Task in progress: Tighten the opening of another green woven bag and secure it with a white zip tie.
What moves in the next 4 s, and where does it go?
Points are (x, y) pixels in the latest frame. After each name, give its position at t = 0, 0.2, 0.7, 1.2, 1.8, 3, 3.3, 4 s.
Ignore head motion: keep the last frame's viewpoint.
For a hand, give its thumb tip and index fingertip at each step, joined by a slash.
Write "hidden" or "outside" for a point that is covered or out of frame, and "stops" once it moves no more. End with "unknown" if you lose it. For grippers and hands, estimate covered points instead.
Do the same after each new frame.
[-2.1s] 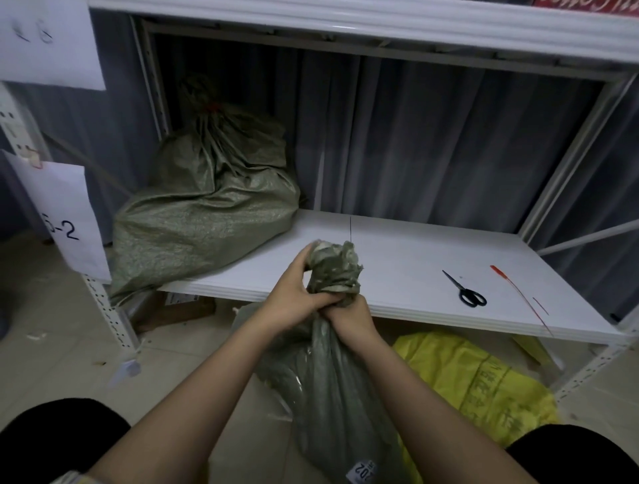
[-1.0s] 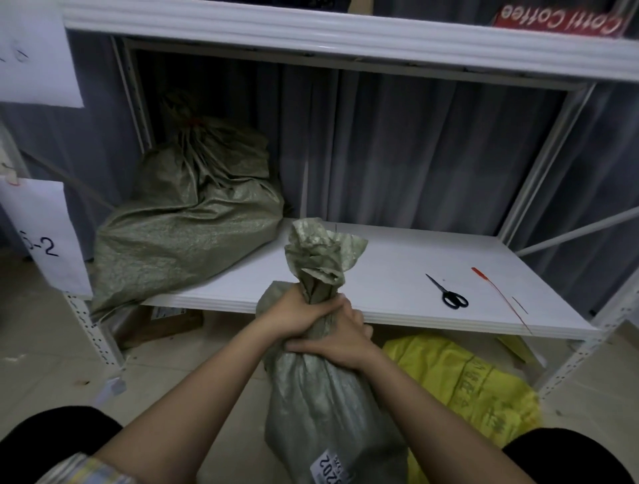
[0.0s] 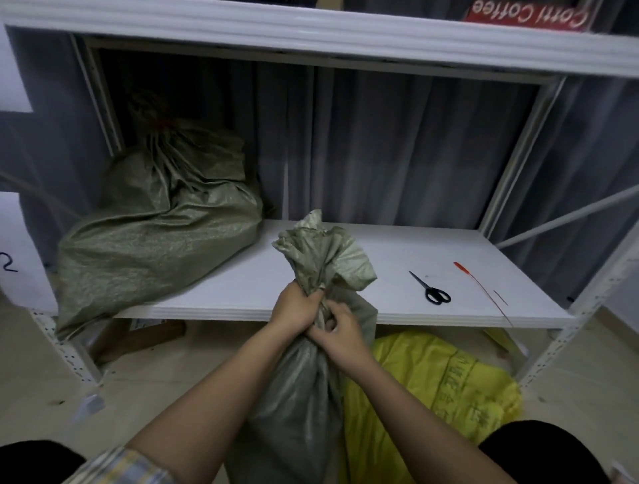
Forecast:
small green woven bag with white label: (298, 387) (317, 351) (382, 297) (398, 297) (385, 321) (406, 327) (406, 325) (390, 318)
left hand: (326, 285)/(320, 285) (341, 270)/(344, 272) (392, 244)/(395, 230) (411, 246)/(413, 239) (406, 272)/(401, 271) (417, 277)/(412, 276) (417, 276)/(412, 277) (397, 272)/(391, 270)
right hand: (303, 325)/(311, 307) (356, 308)/(350, 288) (446, 278)/(431, 276) (458, 286)/(452, 280) (445, 313)/(439, 322) (455, 285)/(461, 288) (460, 288)/(462, 287) (429, 267)/(428, 262)

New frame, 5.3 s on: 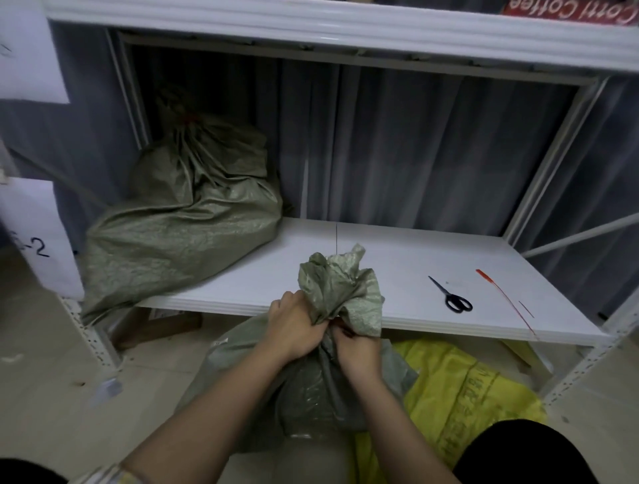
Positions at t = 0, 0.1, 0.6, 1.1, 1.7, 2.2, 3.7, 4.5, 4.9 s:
small green woven bag with white label: (310, 379) (307, 380) (298, 380) (286, 376) (280, 366) (290, 345) (330, 272) (332, 276) (333, 279)
white zip tie: hidden hidden (324, 310) (335, 290) (334, 266) (303, 262) (343, 214) (340, 223) (339, 226)
left hand: (330, 309)/(323, 297) (329, 311)/(320, 298) (319, 293)/(305, 294) (329, 284)/(324, 287) (327, 269)/(324, 283) (314, 248)/(324, 258) (345, 215)/(346, 212) (340, 225)/(341, 223) (339, 228)/(342, 223)
right hand: (336, 325)/(340, 325) (336, 327)/(341, 326) (325, 315)/(325, 312) (313, 304)/(312, 300) (314, 295)/(311, 295) (329, 276)/(326, 275) (353, 224)/(357, 220) (341, 222)/(340, 226) (337, 225)/(341, 234)

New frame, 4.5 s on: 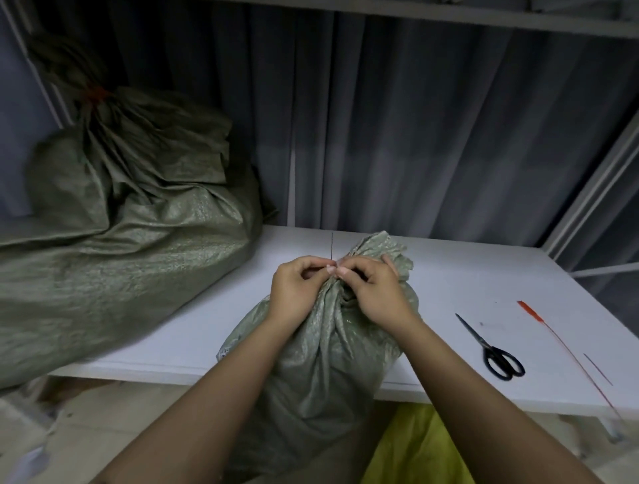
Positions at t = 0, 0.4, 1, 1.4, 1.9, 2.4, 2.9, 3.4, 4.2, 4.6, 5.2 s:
small green woven bag with white label: (319, 359) (322, 365) (321, 368) (321, 366) (323, 367) (323, 369) (323, 369) (323, 369) (323, 370) (323, 373) (327, 369)
white zip tie: (333, 265) (332, 272) (333, 275) (334, 275) (336, 276) (335, 276) (337, 276) (336, 277) (335, 274) (318, 273) (316, 271)
left hand: (333, 267)/(335, 265) (332, 273)/(336, 267) (331, 275)/(327, 266) (333, 276)/(333, 269) (335, 277)/(335, 269) (335, 278)/(335, 270) (337, 279)/(337, 271) (335, 278)/(334, 272) (333, 276)/(330, 268) (321, 272)/(319, 268) (313, 266)/(312, 265)
right hand: (335, 264)/(334, 274) (329, 269)/(336, 287) (337, 277)/(339, 294) (337, 275)/(339, 294) (336, 277)/(329, 291) (335, 278)/(326, 288) (337, 276)/(330, 291) (338, 277)/(327, 287) (338, 275)/(330, 290) (352, 276)/(353, 278) (364, 277)/(355, 276)

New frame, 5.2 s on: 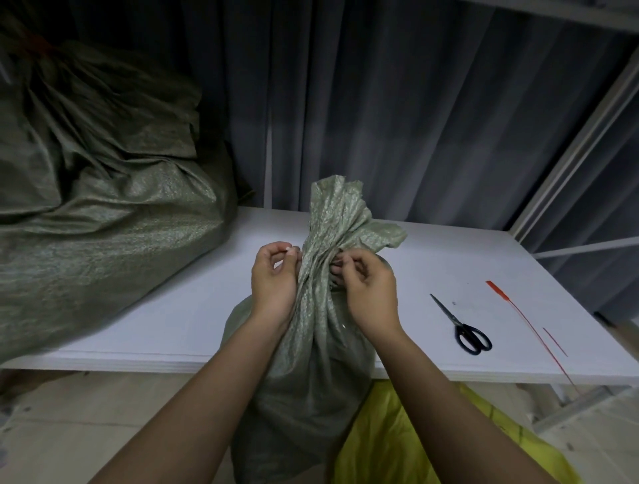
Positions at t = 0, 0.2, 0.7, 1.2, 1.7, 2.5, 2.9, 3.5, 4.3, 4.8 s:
small green woven bag with white label: (308, 349) (309, 349) (298, 279) (299, 265) (298, 262) (299, 260) (300, 262) (301, 266) (308, 282) (306, 283)
white zip tie: (296, 250) (294, 249) (314, 175) (312, 197) (306, 195) (308, 196) (312, 197) (320, 210) hidden hidden
left hand: (293, 246)/(291, 245) (294, 245)/(292, 244) (317, 174)/(317, 172) (315, 193)/(312, 194) (307, 192)/(306, 191) (300, 193)/(303, 188) (305, 194)/(312, 190) (338, 231)/(335, 206) (341, 229)/(336, 223) (330, 237)/(335, 228)
right hand: (345, 257)/(336, 256) (341, 254)/(332, 258) (339, 194)/(334, 201) (343, 218)/(344, 221) (347, 222)/(343, 231) (344, 225)/(341, 220) (355, 221)/(348, 221) (350, 224)/(348, 221) (346, 259)/(342, 256) (344, 255)/(332, 243)

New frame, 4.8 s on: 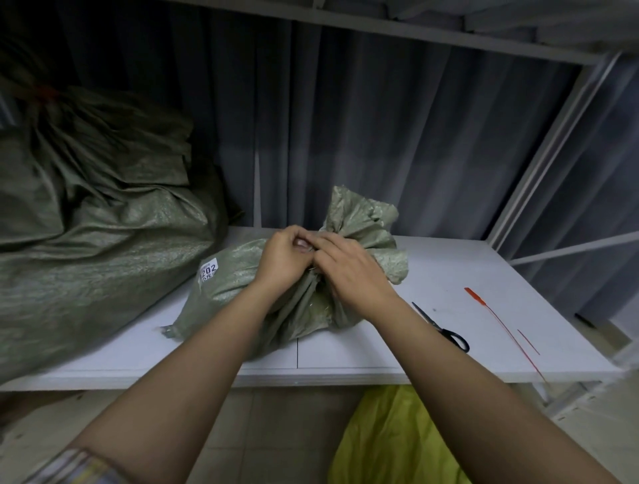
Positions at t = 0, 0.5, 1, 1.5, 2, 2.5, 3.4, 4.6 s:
small green woven bag with white label: (290, 294) (286, 291) (281, 300) (274, 305) (277, 303) (283, 305) stops
white zip tie: hidden (309, 246) (294, 258) (296, 263) (289, 269) hidden hidden hidden
left hand: (310, 252)/(314, 243) (305, 248)/(309, 245) (293, 259)/(295, 253) (290, 268)/(292, 254) (286, 263)/(293, 255) (299, 266)/(308, 268) (326, 274)/(315, 253) (316, 248)/(306, 242)
right hand: (323, 267)/(313, 258) (312, 252)/(312, 253) (304, 253)/(299, 264) (299, 264)/(296, 279) (306, 278)/(300, 278) (311, 297)/(312, 297) (338, 279)/(336, 262) (332, 276)/(326, 269)

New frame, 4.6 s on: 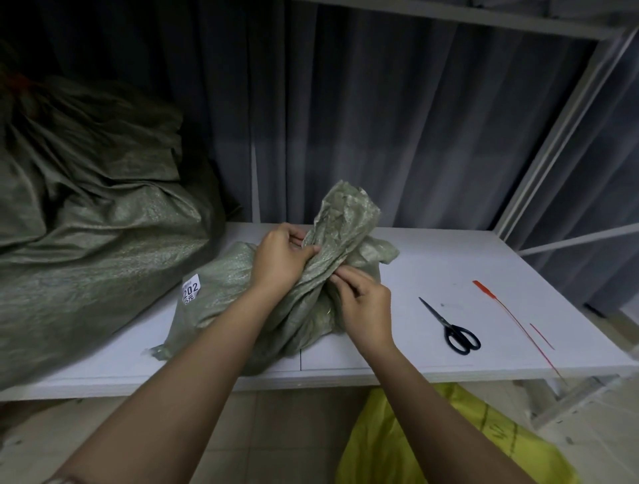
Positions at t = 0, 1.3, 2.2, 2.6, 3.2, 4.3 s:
small green woven bag with white label: (285, 301) (282, 304) (268, 310) (267, 312) stops
white zip tie: hidden (305, 255) (289, 255) (291, 256) (296, 259) (297, 271)
left hand: (318, 245)/(306, 238) (306, 254)/(308, 247) (290, 259)/(293, 254) (292, 261)/(295, 255) (294, 264)/(297, 258) (297, 264)/(298, 266)
right hand: (336, 274)/(329, 267) (305, 254)/(305, 253) (289, 262)/(295, 257) (293, 262)/(292, 258) (294, 264)/(304, 257) (290, 270)/(302, 269)

